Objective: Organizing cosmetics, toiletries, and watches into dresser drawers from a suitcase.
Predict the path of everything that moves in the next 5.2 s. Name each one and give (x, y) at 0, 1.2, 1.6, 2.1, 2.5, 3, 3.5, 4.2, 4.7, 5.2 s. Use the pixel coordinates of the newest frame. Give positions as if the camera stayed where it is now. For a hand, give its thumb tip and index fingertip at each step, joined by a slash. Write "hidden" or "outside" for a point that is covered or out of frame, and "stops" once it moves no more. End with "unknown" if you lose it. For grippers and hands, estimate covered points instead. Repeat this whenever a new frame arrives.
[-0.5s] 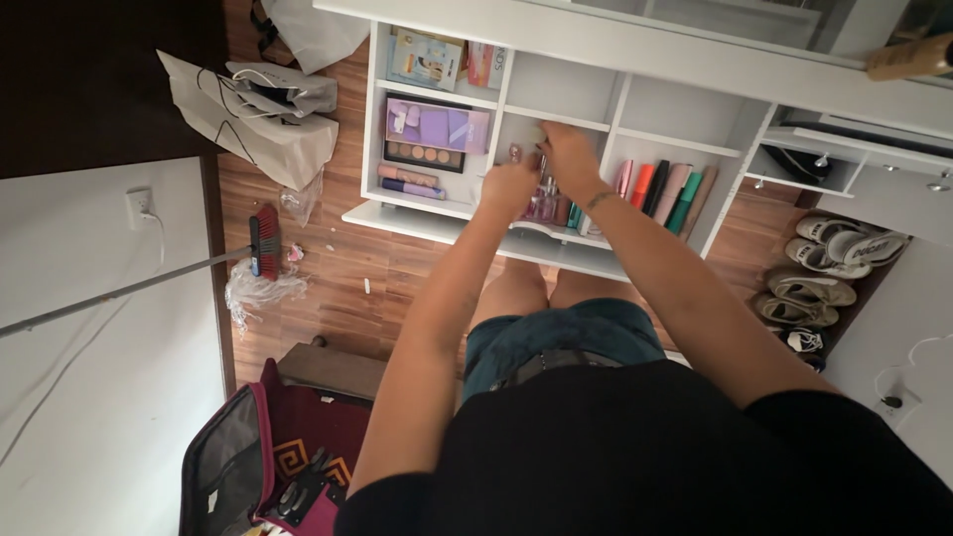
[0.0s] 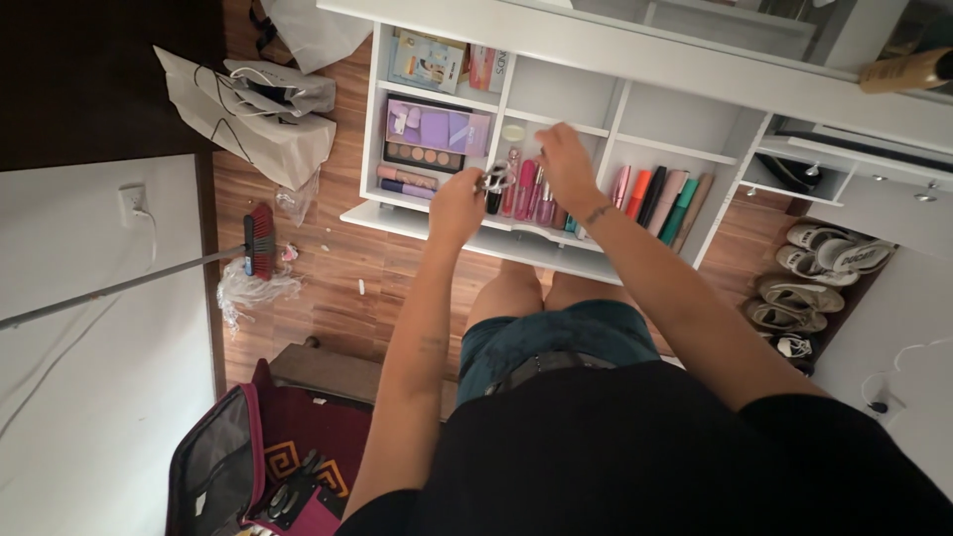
small scissors with blue blades: (493, 180) (504, 150) (498, 158) (488, 177) (491, 185) (493, 187) (504, 199) (562, 96) (553, 93) (550, 106)
small clear bottle with white cap: hidden (500, 206) (500, 215) (486, 236) (488, 238) (491, 238) (500, 240) (508, 210) (521, 200) (569, 171)
left hand: (478, 193)/(484, 180) (518, 167)/(517, 154) (512, 174)/(509, 161) (492, 192)/(491, 181) (492, 195)/(492, 184) (501, 195)/(498, 182) (515, 195)/(511, 181) (492, 166)/(497, 154) (497, 157)/(501, 149) (570, 147)/(558, 112)
right hand: (534, 156)/(537, 134) (556, 199)/(546, 185) (551, 190)/(541, 183) (576, 192)/(565, 185) (567, 202)/(558, 184) (544, 159)/(550, 139) (553, 153)/(559, 140) (579, 115)/(580, 89) (578, 112)/(573, 104) (547, 191)/(559, 140)

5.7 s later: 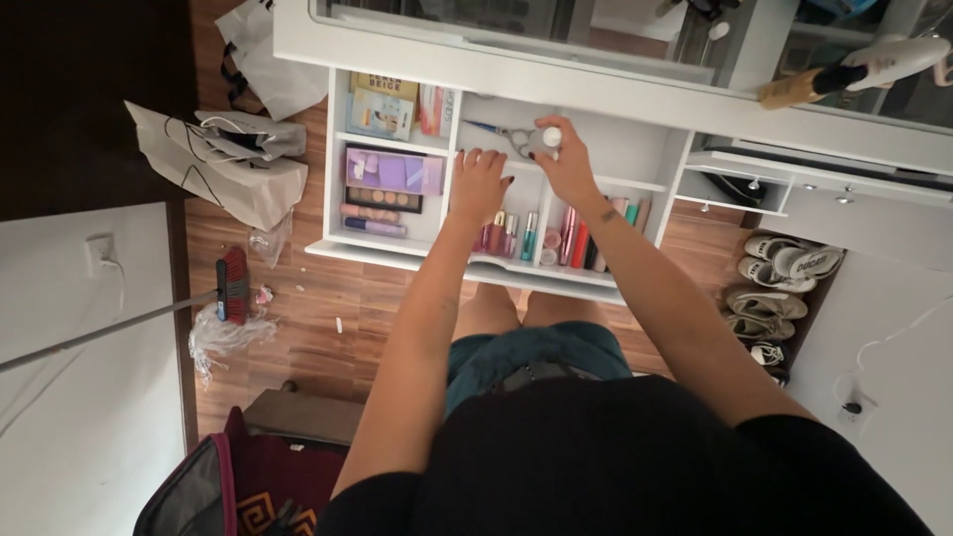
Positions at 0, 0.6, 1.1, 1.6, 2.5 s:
small clear bottle with white cap: (546, 141) (523, 107) (518, 113) stops
left hand: (512, 177)/(504, 154) (503, 204)/(500, 167) stops
right hand: (531, 154)/(537, 121) (513, 114)/(526, 99) (506, 125)/(524, 112) (509, 135)/(527, 121) (516, 142)/(526, 127)

